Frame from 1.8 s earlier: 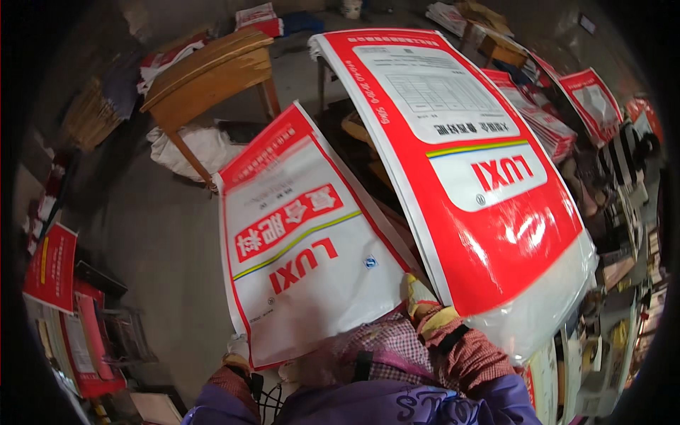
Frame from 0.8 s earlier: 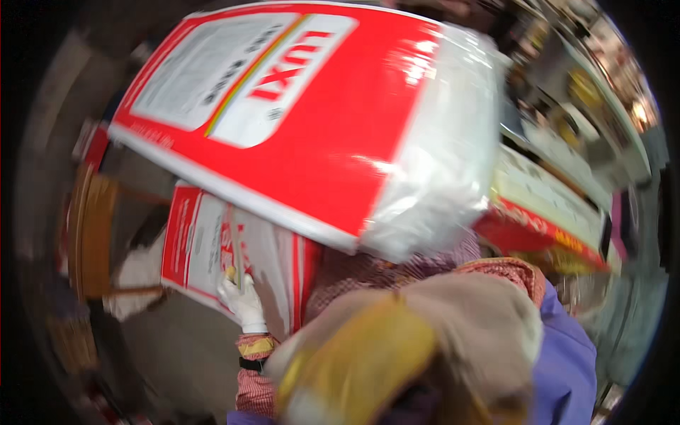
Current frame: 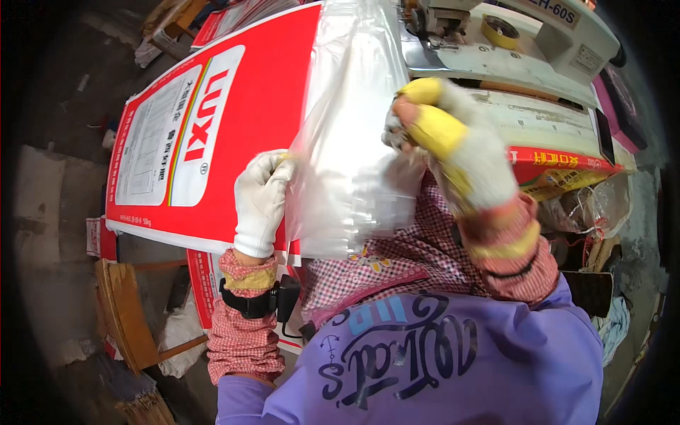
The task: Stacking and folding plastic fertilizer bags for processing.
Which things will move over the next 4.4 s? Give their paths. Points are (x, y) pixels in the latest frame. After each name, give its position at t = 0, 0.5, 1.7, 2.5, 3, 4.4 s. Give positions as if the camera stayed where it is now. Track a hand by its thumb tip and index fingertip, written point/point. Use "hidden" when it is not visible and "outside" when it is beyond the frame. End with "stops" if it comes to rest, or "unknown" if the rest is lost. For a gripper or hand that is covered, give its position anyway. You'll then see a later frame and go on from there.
red and white LUXI fertilizer bag: (239, 143) (231, 135) (202, 140) (224, 182) (223, 126) (331, 180)
left hand: (290, 162)/(292, 158) (277, 148)/(285, 157) (255, 218)/(252, 212) (282, 12)/(280, 12) unknown
right hand: (399, 120)/(384, 119) (294, 175)/(304, 177) (272, 58)/(272, 45) (262, 138)/(251, 128) (321, 198)/(311, 191) (467, 216)/(459, 206)

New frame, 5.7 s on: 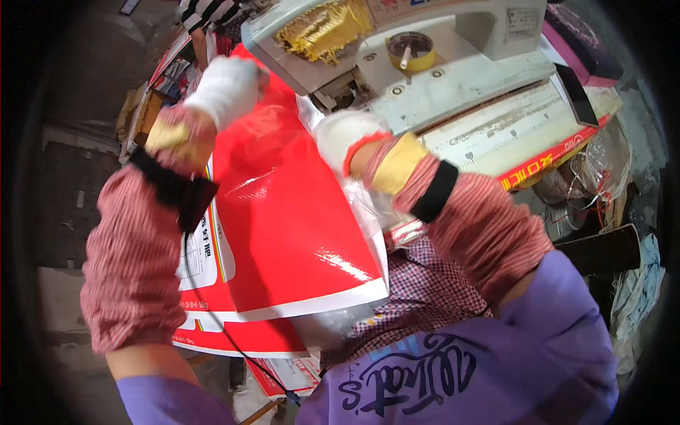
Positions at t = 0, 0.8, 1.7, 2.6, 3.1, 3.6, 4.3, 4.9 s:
red and white LUXI fertilizer bag: (278, 212) (245, 184) (223, 178) (250, 195) (218, 213) (264, 158) (231, 203) (228, 99)
left hand: (256, 87)/(251, 87) (200, 221)/(147, 204) (347, 318)/(342, 309) (377, 326)/(377, 317) (363, 322)/(358, 318) (213, 224)/(192, 202) (400, 320)/(398, 306) (299, 279)/(289, 282)
right hand: (330, 140)/(330, 137) (335, 160)/(336, 153) (337, 200)/(336, 200) (362, 150)/(366, 134) (344, 187)/(347, 180) (313, 179)/(316, 172) (326, 190)/(330, 185) (338, 179)/(341, 181)

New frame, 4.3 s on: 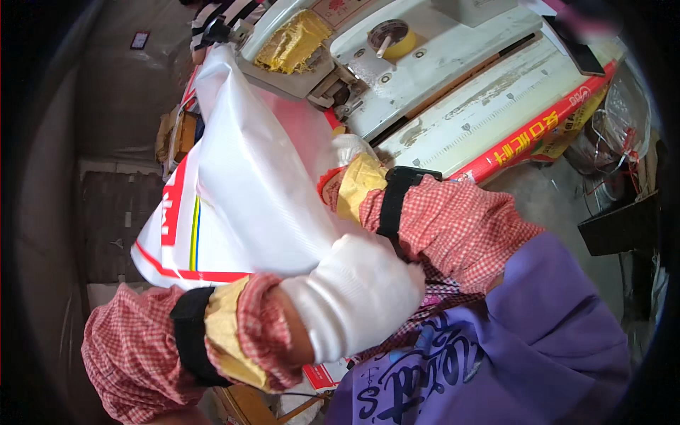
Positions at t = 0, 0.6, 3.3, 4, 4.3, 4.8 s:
red and white LUXI fertilizer bag: (246, 197) (224, 121) (325, 370) (330, 354) (265, 375) (265, 375)
left hand: (394, 292)/(394, 279) (285, 246)/(277, 248) (408, 395)/(417, 394) (380, 378)/(374, 388) (327, 328)/(307, 324) (300, 280)/(305, 279)
right hand: (344, 180)/(347, 175) (351, 168)/(355, 170) (346, 285)/(351, 285) (367, 352)/(359, 345) (365, 337)/(365, 331) (312, 280)/(320, 272)

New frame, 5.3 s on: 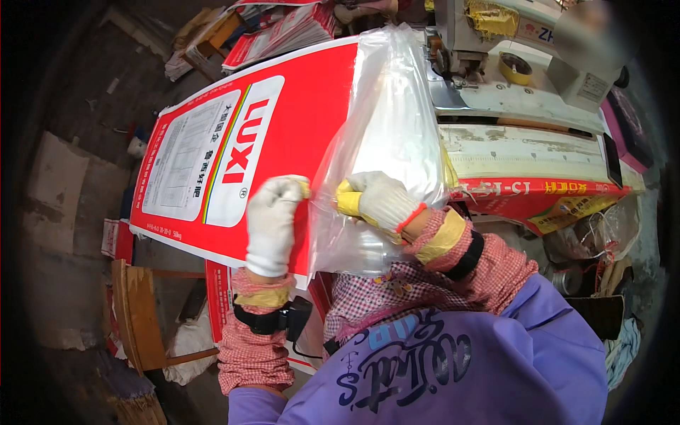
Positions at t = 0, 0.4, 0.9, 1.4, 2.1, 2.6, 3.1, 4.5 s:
red and white LUXI fertilizer bag: (268, 157) (263, 154) (255, 161) (250, 185) (259, 189) (249, 207) (249, 199) (254, 149)
left hand: (291, 182)/(300, 183) (310, 158)/(314, 170) (250, 143)/(252, 147) (300, 335)/(303, 329) (351, 58)/(357, 27) (333, 96)/(339, 95) (320, 57)/(321, 51) outside
right hand: (338, 201)/(341, 204) (329, 208)/(336, 206) (320, 195)/(313, 176) (375, 55)/(361, 62) (299, 131)/(304, 105) (294, 162)/(293, 138) (294, 147)/(292, 135) (391, 116)/(372, 109)

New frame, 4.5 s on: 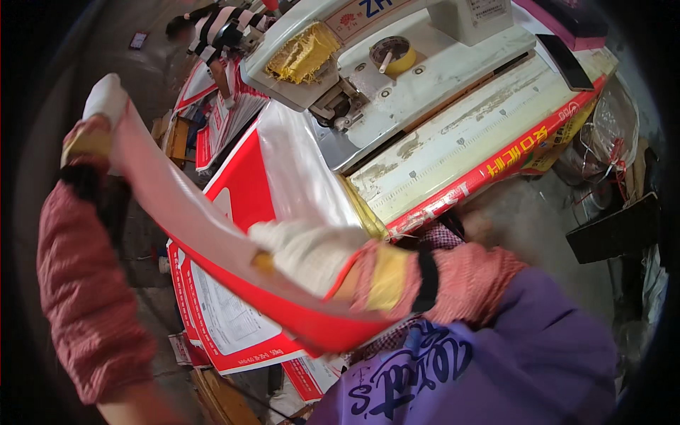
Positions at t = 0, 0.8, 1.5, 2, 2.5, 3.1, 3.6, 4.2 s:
red and white LUXI fertilizer bag: (239, 260) (331, 275) (274, 203) (270, 159) (258, 202) (237, 156) (248, 203) (246, 187)
left hand: (133, 94)/(135, 101) (300, 124)/(301, 121) (236, 82)/(235, 75) (330, 223)/(350, 202) (323, 313)/(324, 309) (278, 291)/(271, 271) (382, 335)/(376, 332) (335, 329)/(335, 309)
right hand: (266, 249)/(257, 244) (450, 284)/(445, 269) (346, 183)/(344, 175) (338, 150)/(335, 146) (340, 189)/(343, 185) (342, 197)/(345, 190) (382, 151)/(389, 156) (371, 147)/(376, 153)

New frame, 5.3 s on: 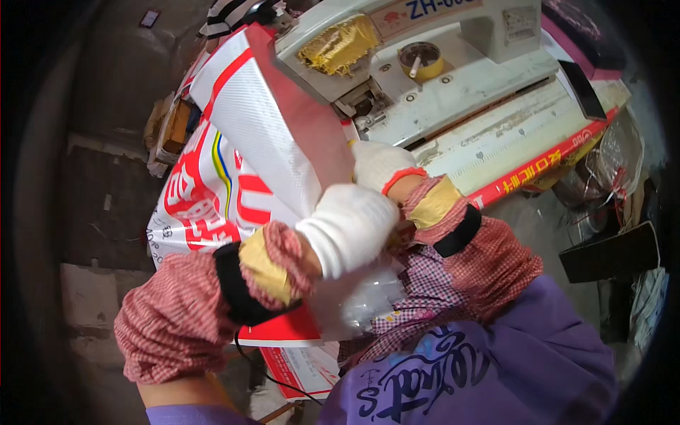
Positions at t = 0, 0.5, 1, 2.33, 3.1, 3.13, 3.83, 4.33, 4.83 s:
red and white LUXI fertilizer bag: (255, 159) (204, 160) (192, 265) (317, 367) (303, 363) (304, 367) (265, 374) stops
red and white LUXI fertilizer bag: (282, 324) (282, 324) (282, 324) (282, 324) (282, 324) (282, 324) (221, 301) (211, 306) (194, 317)
left hand: (372, 230)/(372, 226) (249, 210)/(254, 204) (191, 337)/(189, 319) (410, 401)/(409, 398) (397, 394)/(395, 394) (396, 397)/(393, 398) (308, 280)/(298, 275) (266, 279)/(278, 279) (206, 305)/(202, 305)
right hand: (357, 162)/(356, 157) (328, 157)/(322, 132) (240, 356)/(255, 344) (357, 279)/(355, 269) (326, 328)/(328, 318) (326, 335)/(328, 325) (343, 333)/(342, 329) (278, 298)/(285, 287) (309, 366)/(300, 358)

